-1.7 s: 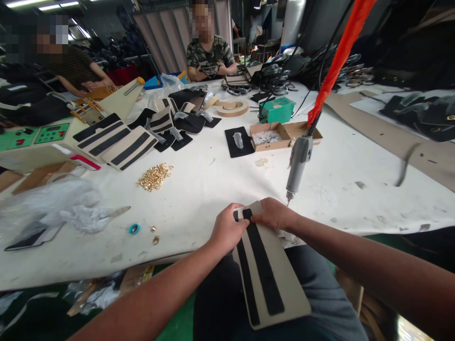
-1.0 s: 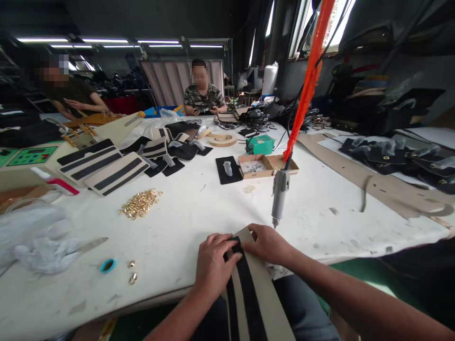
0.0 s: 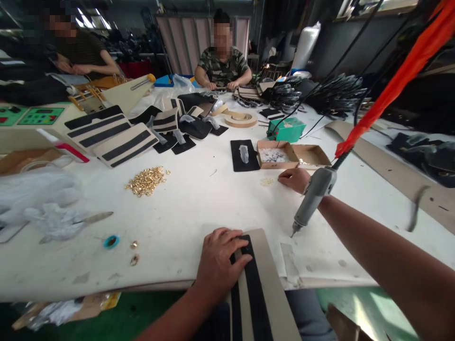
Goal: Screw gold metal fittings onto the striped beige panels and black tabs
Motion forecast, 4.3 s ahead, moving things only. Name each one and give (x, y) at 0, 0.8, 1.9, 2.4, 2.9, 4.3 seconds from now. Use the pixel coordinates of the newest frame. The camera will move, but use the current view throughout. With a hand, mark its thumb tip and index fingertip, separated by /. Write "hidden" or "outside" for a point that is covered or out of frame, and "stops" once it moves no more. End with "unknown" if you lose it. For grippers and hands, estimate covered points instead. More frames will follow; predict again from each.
beige panel with black stripes and black reverse side: (257, 289) (267, 316) (274, 321) (273, 318) (270, 313) (272, 329)
gray electric screwdriver: (314, 197) (314, 197) (314, 197) (314, 197) (313, 197) (277, 222)
right hand: (280, 178)/(281, 179) (320, 194)/(317, 197) (249, 251)/(248, 255) (247, 248)/(251, 250) (305, 208)/(309, 200) (242, 234)/(252, 237)

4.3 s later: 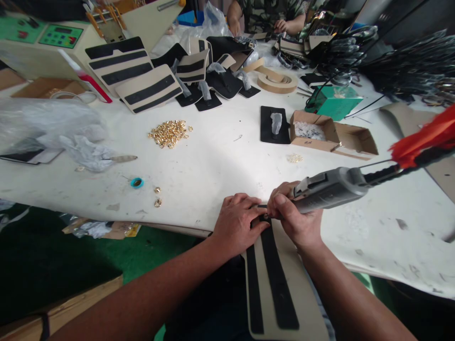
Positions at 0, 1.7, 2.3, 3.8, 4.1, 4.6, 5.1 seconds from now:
beige panel with black stripes and black reverse side: (279, 282) (278, 268) (255, 291) (171, 306) (256, 266) (287, 268) (287, 264)
gray electric screwdriver: (323, 191) (356, 186) stops
gold metal fitting: (157, 203) (157, 203) (157, 203) (196, 208) (271, 255) (290, 264) (287, 255)
left hand: (267, 224)/(269, 213) (266, 228)/(268, 216) (178, 243)/(234, 232) (154, 296)/(169, 275) (257, 266)/(257, 257) (293, 282)/(290, 274) (295, 283)/(297, 274)
right hand: (275, 197)/(281, 203) (351, 215)/(365, 203) (271, 295)/(260, 274) (182, 229)/(196, 220) (285, 274)/(278, 267) (311, 285)/(308, 281) (302, 267)/(306, 269)

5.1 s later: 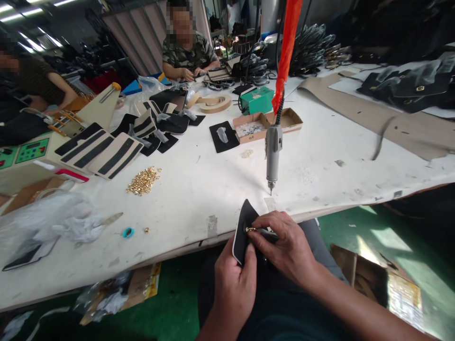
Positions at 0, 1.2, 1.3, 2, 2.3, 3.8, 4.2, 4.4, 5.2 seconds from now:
beige panel with black stripes and black reverse side: (246, 235) (279, 266) (280, 279) (265, 253) (261, 256) (264, 258) (265, 259) (262, 257) (256, 241)
left hand: (253, 245)/(257, 238) (274, 268)/(256, 233) (262, 249)/(252, 232) (247, 212)/(235, 193) (244, 214)/(233, 195) (248, 219)/(242, 202) (250, 220)/(247, 207) (252, 220)/(251, 212) (248, 222)/(248, 213)
right hand: (253, 231)/(254, 231) (270, 247)/(268, 232) (270, 245)/(268, 231) (252, 210)/(254, 216) (251, 213)/(252, 218) (256, 216)/(260, 217) (254, 217)/(257, 216) (254, 217)/(256, 215) (252, 150)/(253, 149)

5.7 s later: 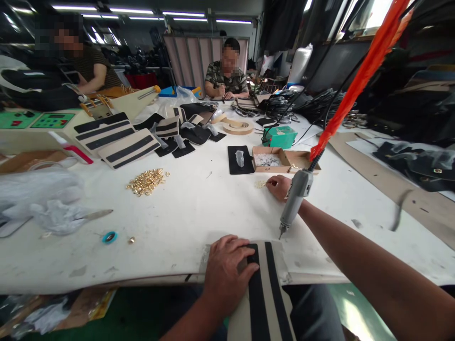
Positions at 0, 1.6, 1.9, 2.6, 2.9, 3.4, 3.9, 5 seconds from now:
beige panel with black stripes and black reverse side: (260, 294) (260, 298) (264, 320) (269, 328) (270, 330) (269, 327) (268, 322) (271, 336)
gray electric screwdriver: (295, 200) (295, 200) (295, 200) (295, 200) (295, 200) (295, 200) (295, 200) (284, 228)
right hand: (270, 184)/(267, 186) (275, 194)/(277, 196) unknown

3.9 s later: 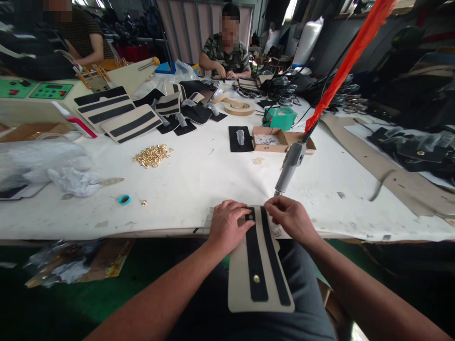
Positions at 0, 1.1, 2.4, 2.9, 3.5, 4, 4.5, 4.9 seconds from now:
beige panel with black stripes and black reverse side: (258, 259) (259, 266) (259, 265) (260, 265) (259, 262) (257, 256) (259, 241) (250, 223)
gray electric screwdriver: (290, 167) (276, 180) (266, 180) (264, 181) (270, 178) (298, 175) stops
left hand: (252, 222)/(252, 214) (253, 223)/(252, 215) (251, 217)/(251, 214) (254, 219)/(255, 213) (253, 222)/(253, 215) (253, 222)/(253, 214) (245, 210)/(249, 213) (244, 234)/(246, 224)
right hand: (267, 204)/(269, 209) (253, 186)/(256, 186) (241, 196)/(249, 197) (246, 197)/(253, 197) (256, 182)/(254, 182) (289, 183)/(293, 176) (264, 242)/(258, 236) (265, 216)/(269, 203)

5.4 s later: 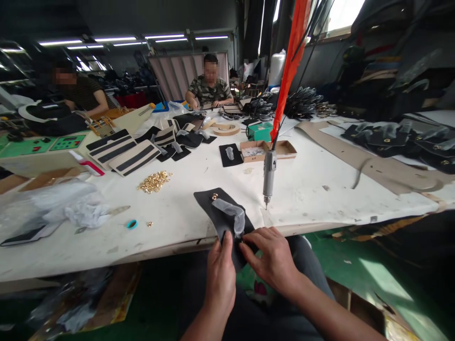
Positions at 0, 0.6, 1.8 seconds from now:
beige panel with black stripes and black reverse side: (226, 220) (232, 232) (250, 255)
gold metal fitting: (240, 241) (245, 251) (256, 282)
left hand: (230, 230)/(235, 229) (231, 237)/(233, 255) (240, 240)/(247, 241)
right hand: (243, 242)/(243, 241) (247, 255)/(242, 254) (246, 223)/(241, 221)

